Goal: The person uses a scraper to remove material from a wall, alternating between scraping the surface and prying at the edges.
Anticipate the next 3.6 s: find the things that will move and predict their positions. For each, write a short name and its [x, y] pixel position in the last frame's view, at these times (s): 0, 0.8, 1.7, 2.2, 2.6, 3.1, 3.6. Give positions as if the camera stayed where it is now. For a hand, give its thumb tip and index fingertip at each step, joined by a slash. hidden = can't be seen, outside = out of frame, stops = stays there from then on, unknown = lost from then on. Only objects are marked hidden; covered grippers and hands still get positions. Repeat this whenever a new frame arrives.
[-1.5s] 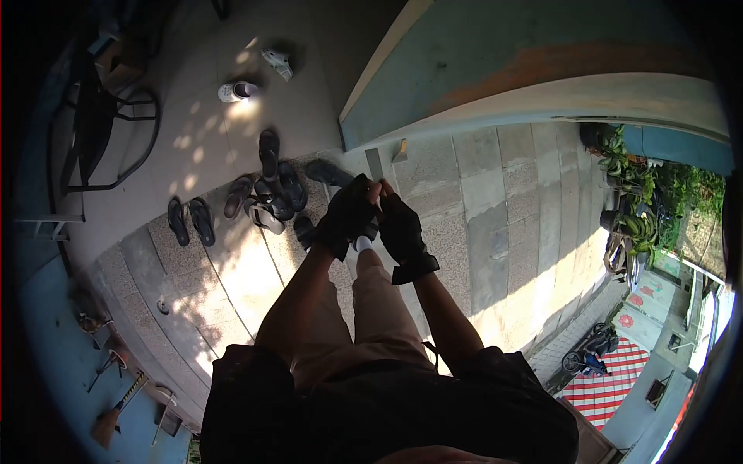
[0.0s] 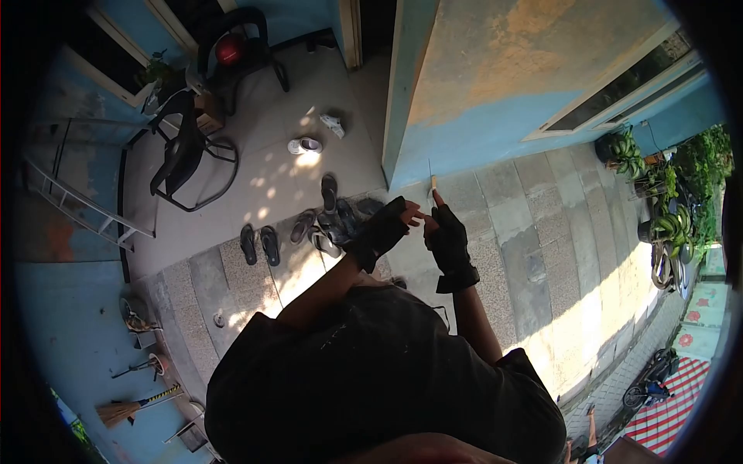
metal hand scraper: [433, 186] [412, 108] [413, 97] stops
left hand: [415, 209]/[420, 208] [407, 100]/[420, 118] [408, 87]/[410, 105] [411, 78]/[408, 98] [413, 79]/[409, 97] [415, 82]/[410, 101] [413, 76]/[415, 92]
right hand: [429, 219]/[437, 193] [405, 133]/[406, 130] [399, 130]/[403, 117] [397, 128]/[403, 117] [394, 122]/[398, 118] [397, 132]/[401, 115] [399, 113]/[401, 112]

